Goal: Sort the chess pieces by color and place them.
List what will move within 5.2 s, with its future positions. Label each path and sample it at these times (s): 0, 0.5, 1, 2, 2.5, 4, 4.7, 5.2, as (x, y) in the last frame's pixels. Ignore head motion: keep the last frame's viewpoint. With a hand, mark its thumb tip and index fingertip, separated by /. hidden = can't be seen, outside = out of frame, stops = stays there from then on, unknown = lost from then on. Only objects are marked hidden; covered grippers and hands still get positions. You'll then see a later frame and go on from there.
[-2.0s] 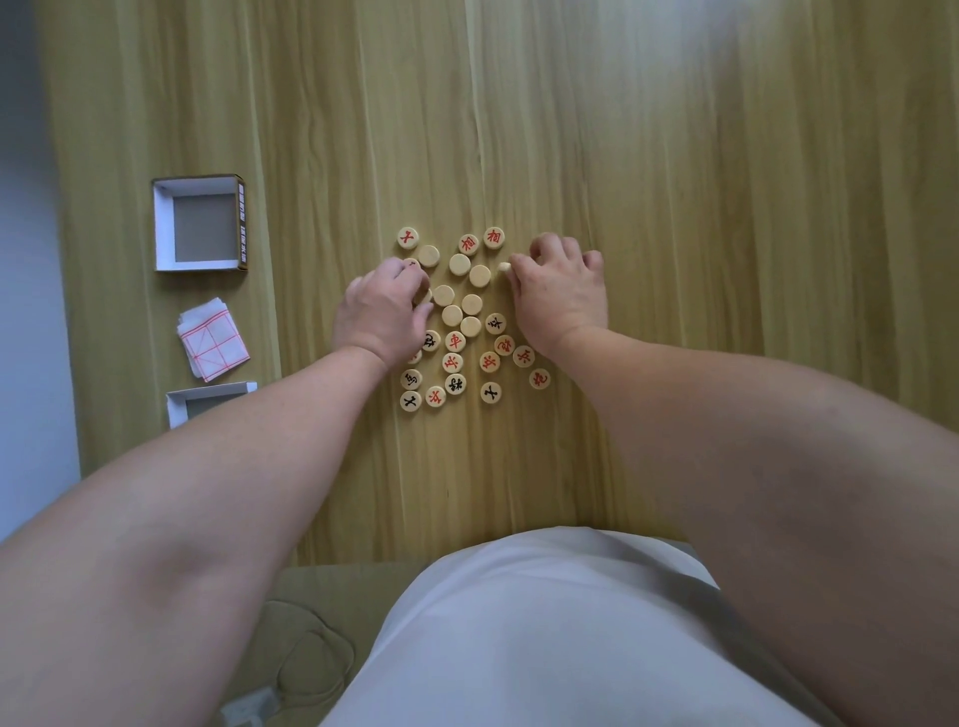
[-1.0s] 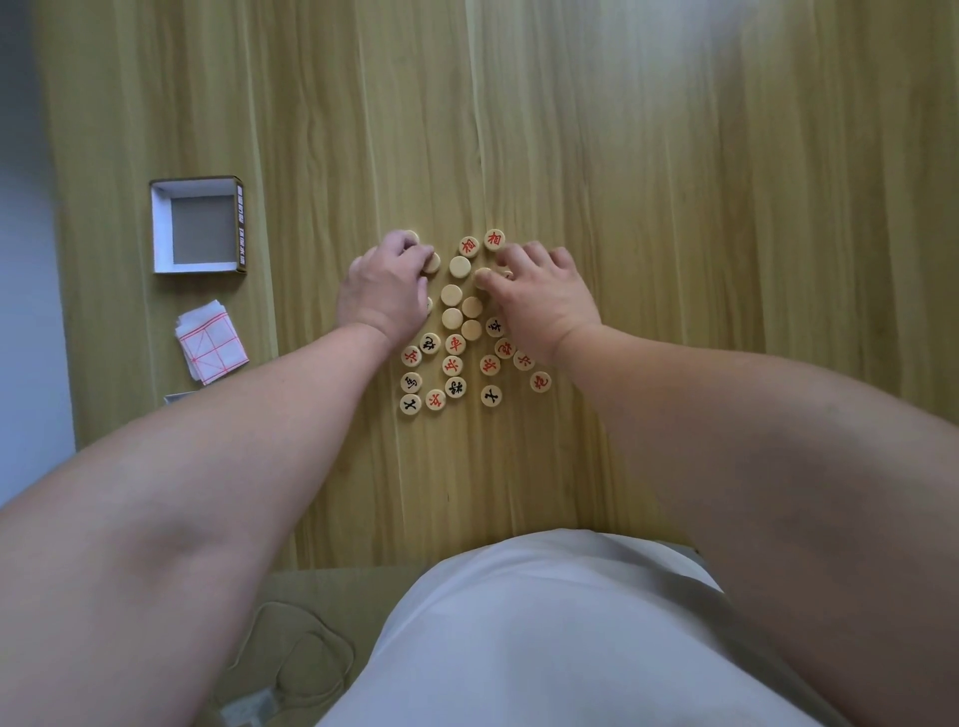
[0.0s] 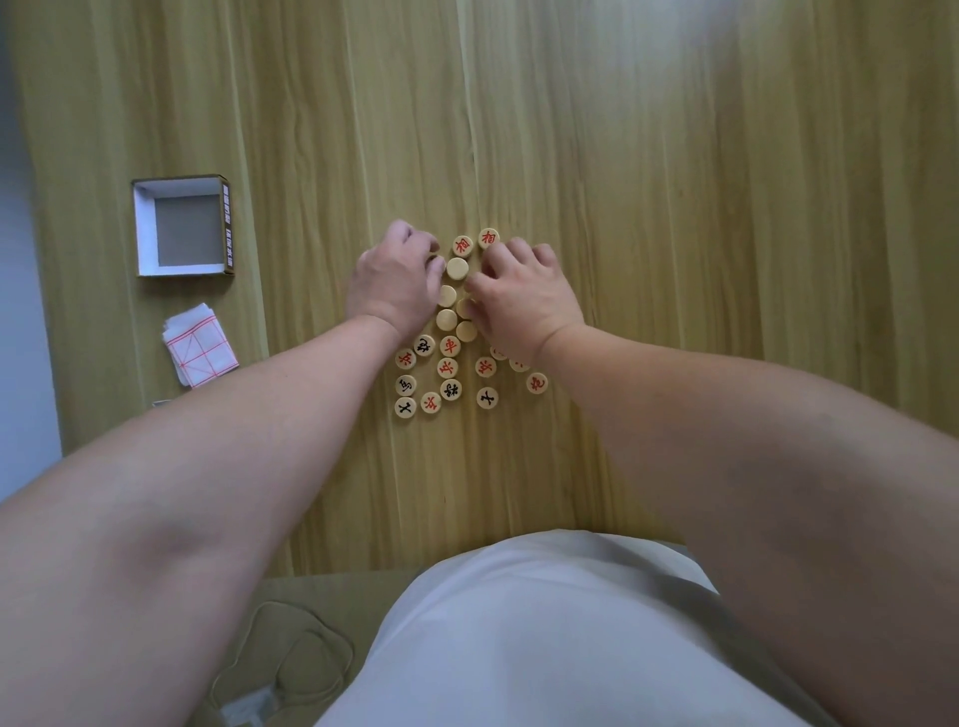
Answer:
left hand: (440, 260)/(431, 252) (457, 261)/(446, 258) (443, 278)/(440, 272) (432, 305)/(429, 294) (439, 305)/(430, 292) (389, 375)/(403, 360) (372, 457)/(388, 432) (391, 467)/(406, 427)
right hand: (475, 305)/(487, 291) (483, 296)/(492, 282) (494, 302)/(490, 284) (473, 329)/(485, 319) (515, 298)/(512, 289) (580, 390)/(566, 362) (544, 477)/(532, 429) (546, 495)/(532, 449)

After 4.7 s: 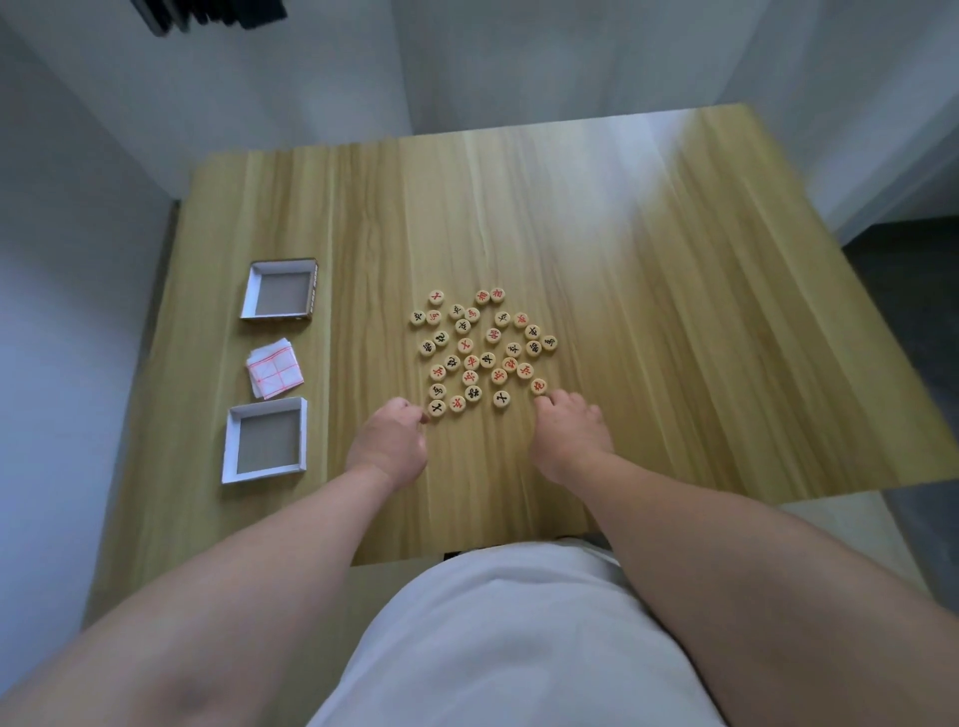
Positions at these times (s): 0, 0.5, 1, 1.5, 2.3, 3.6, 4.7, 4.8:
red chess piece: (524, 370) (524, 370) (524, 370) (524, 370) (525, 368) (530, 361) (537, 364) (545, 367)
red chess piece: (469, 378) (469, 378) (469, 378) (469, 378) (482, 373) (499, 363) stops
red chess piece: (457, 403) (457, 403) (457, 403) (455, 383) hidden hidden hidden hidden
left hand: (415, 428)/(425, 416) (430, 437)/(440, 413) (445, 436)/(449, 408) (460, 420)/(462, 384) (474, 407)/(476, 366) (481, 404)/(492, 375) (449, 428)/(461, 391) (456, 428)/(468, 388)
right hand: (553, 430)/(539, 404) (556, 445)/(541, 422) (562, 438)/(546, 417) (571, 423)/(551, 403) (556, 412)/(525, 371) (559, 402)/(526, 361) (526, 416)/(527, 374) (533, 419)/(534, 377)

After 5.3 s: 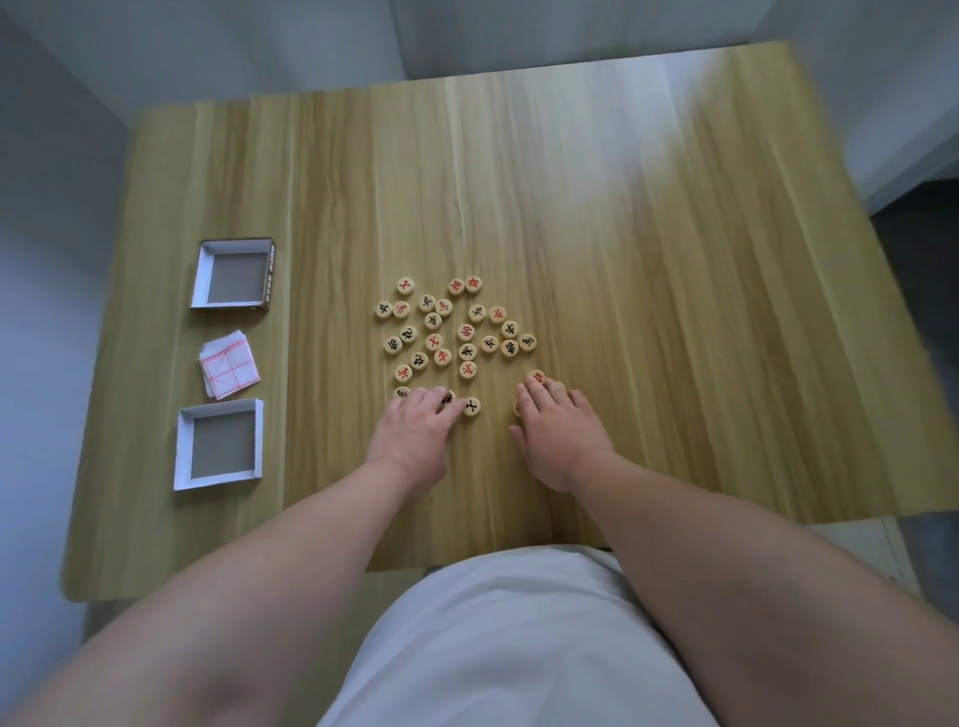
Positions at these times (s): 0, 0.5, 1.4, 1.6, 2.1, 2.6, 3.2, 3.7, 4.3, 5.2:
black chess piece: (527, 342) (527, 342) (527, 342) (527, 342) (527, 342) (527, 342) (527, 342) (527, 342) (527, 342) (547, 312)
black chess piece: (509, 348) (509, 348) (509, 348) (509, 348) (509, 348) (509, 348) (509, 348) (509, 348) (509, 348) (513, 318)
black advisor chess piece: (470, 406) (470, 406) (473, 406) (477, 396) (503, 360) (503, 360) (503, 360) hidden hidden hidden
black chess piece: (443, 398) (443, 398) (458, 394) (463, 384) (493, 346) hidden hidden hidden hidden hidden
black advisor chess piece: (402, 393) (403, 394) (400, 413) (400, 413) (400, 413) (421, 400) hidden hidden hidden hidden
left hand: (438, 441)/(461, 391) (403, 447)/(417, 391) (448, 459)/(472, 399) (447, 452)/(476, 391) (461, 405)/(474, 347) (420, 449)/(426, 401) (451, 371)/(473, 329) (457, 378)/(468, 356) (491, 361)/(492, 341) (449, 324)/(456, 286)
right hand: (512, 420)/(521, 379) (507, 410)/(469, 353) (545, 432)/(520, 392) (547, 430)/(522, 394) (540, 401)/(522, 355) (479, 387)/(480, 344) (523, 380)/(515, 342) (513, 391)/(502, 352) (530, 369)/(528, 329) (521, 351)/(521, 310)

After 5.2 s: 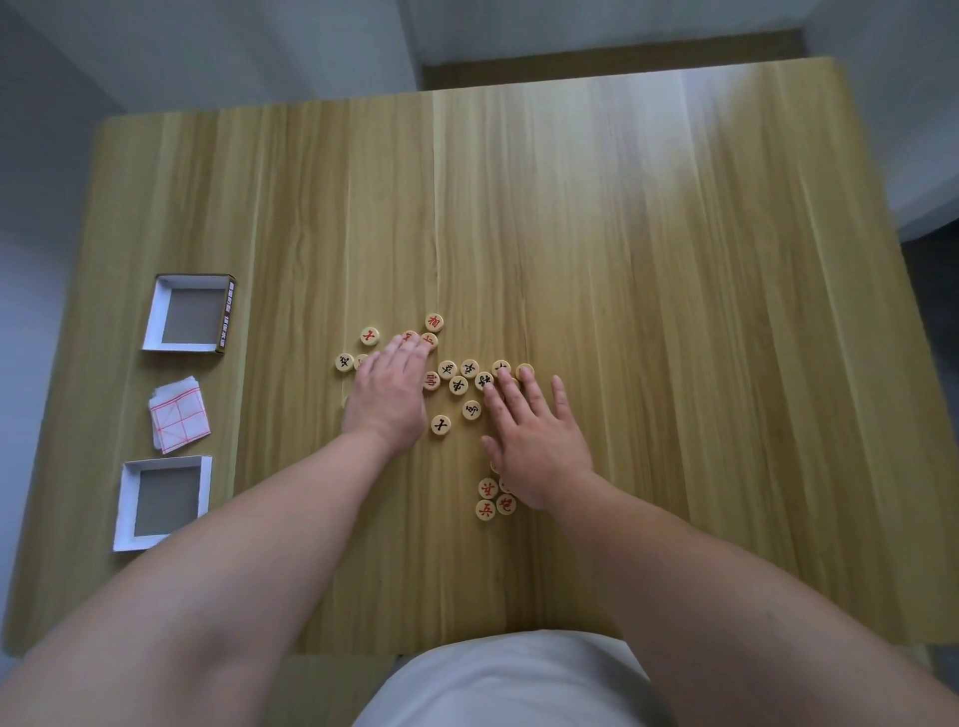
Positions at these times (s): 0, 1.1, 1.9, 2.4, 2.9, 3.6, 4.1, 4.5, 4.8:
black chess piece: (501, 367) (501, 367) (495, 360) (507, 347) (523, 299) (521, 266) stops
black chess piece: (524, 372) (525, 371) (523, 366) (521, 360) (536, 306) (537, 271) stops
black chess piece: (484, 381) (483, 381) (483, 375) (493, 358) (508, 304) (504, 273) stops
black chess piece: (469, 367) (469, 367) (469, 367) (477, 348) (484, 297) (485, 266) stops
red chess piece: (430, 381) (430, 381) (430, 381) (430, 381) (430, 381) (430, 381) (430, 381) (445, 361) hidden
left hand: (412, 386)/(423, 343) (426, 449)/(447, 404) (477, 420)/(469, 371) (489, 408)/(463, 355) (501, 345)/(481, 297) (485, 318)/(476, 271) (427, 326)/(423, 286) (395, 354)/(402, 319) (383, 364)/(391, 332)
right hand: (484, 429)/(491, 377) (486, 434)/(495, 387) (495, 432)/(500, 378) (493, 425)/(494, 374) (506, 362)/(511, 317) (506, 318)/(510, 278) (496, 326)/(494, 284) (463, 376)/(443, 342) (449, 377)/(440, 333)

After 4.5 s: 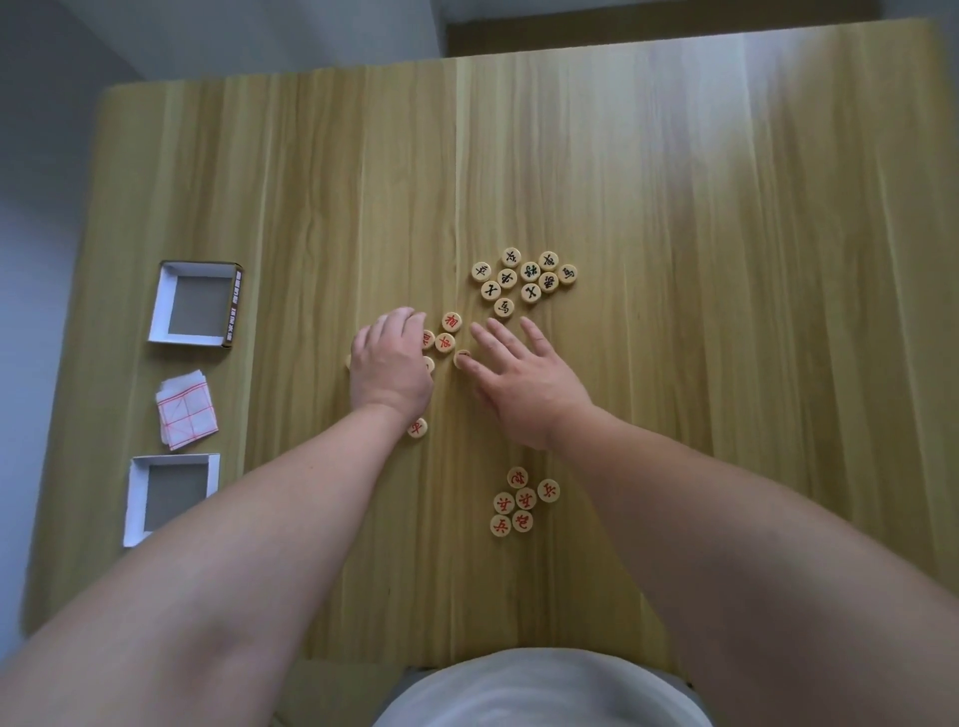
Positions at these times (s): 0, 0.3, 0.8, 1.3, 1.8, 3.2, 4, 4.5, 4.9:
black chess piece: (354, 362) (354, 362) (354, 362) (354, 362) (354, 362) (354, 362) (354, 362) (354, 362) (376, 352)
black chess piece: (409, 382) (409, 382) (409, 382) (409, 382) (409, 382) (409, 382) (409, 382) (408, 380) (411, 360)
black chess piece: (379, 396) (379, 396) (379, 396) (379, 396) (379, 396) (379, 396) (379, 396) (382, 391) (390, 371)
red advisor chess piece: (408, 409) (408, 409) (408, 409) (408, 409) (408, 409) (408, 409) (435, 449) stops
black chess piece: (389, 430) (389, 430) (389, 430) (389, 430) (389, 430) (389, 430) (387, 420) (383, 411) (405, 390)
red chess piece: (417, 427) (417, 427) (417, 427) (417, 427) (417, 427) (417, 427) (435, 472) hidden hidden
left hand: (409, 358)/(417, 319) (396, 369)/(405, 334) (360, 405)/(367, 362) (351, 424)/(362, 382) (346, 434)/(358, 399) (320, 424)/(338, 390) (385, 411)/(349, 369) (365, 396)/(330, 359) (397, 385)/(366, 338)
right hand: (480, 386)/(460, 347) (466, 387)/(457, 338) (427, 395)/(416, 343) (437, 413)/(435, 353) (464, 450)/(477, 427) (425, 376)/(415, 341) (448, 451)/(429, 427) (429, 440)/(394, 396) (435, 412)/(406, 359)

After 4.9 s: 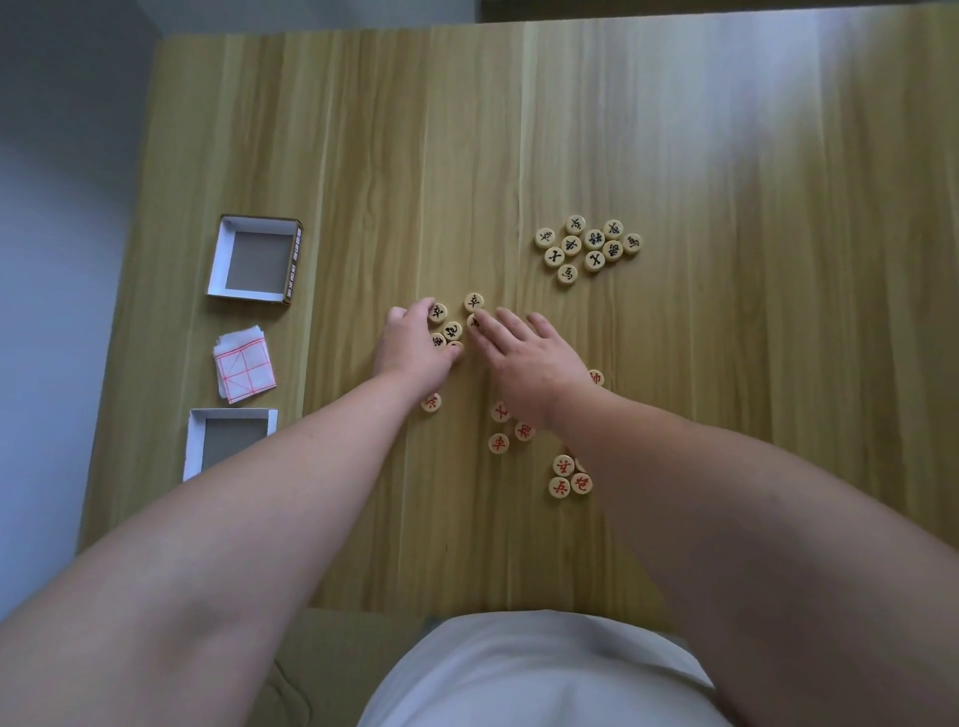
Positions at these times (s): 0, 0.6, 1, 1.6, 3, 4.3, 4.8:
black chess piece: (437, 312) (498, 277) (517, 265) (517, 265) (517, 265) hidden hidden
black chess piece: (474, 301) (518, 266) hidden hidden hidden hidden hidden
black chess piece: (475, 321) (532, 289) hidden hidden hidden hidden hidden
black chess piece: (451, 331) (515, 287) (531, 280) (531, 280) (531, 280) hidden hidden
black chess piece: (466, 351) (501, 320) (524, 299) (524, 299) (524, 299) hidden hidden
red chess piece: (432, 402) hidden hidden (481, 417) (546, 459) (541, 459) hidden
left hand: (460, 345)/(429, 298) (513, 298)/(503, 260) (485, 275)/(481, 253) (470, 384)/(480, 385) (522, 440)/(508, 396) (556, 234)/(550, 198) (407, 361)/(404, 334)
right hand: (501, 370)/(474, 317) (560, 331)/(537, 281) (600, 327)/(572, 266) (573, 387)/(551, 354) (596, 408)/(570, 365) (648, 236)/(640, 212) (585, 319)/(581, 279)

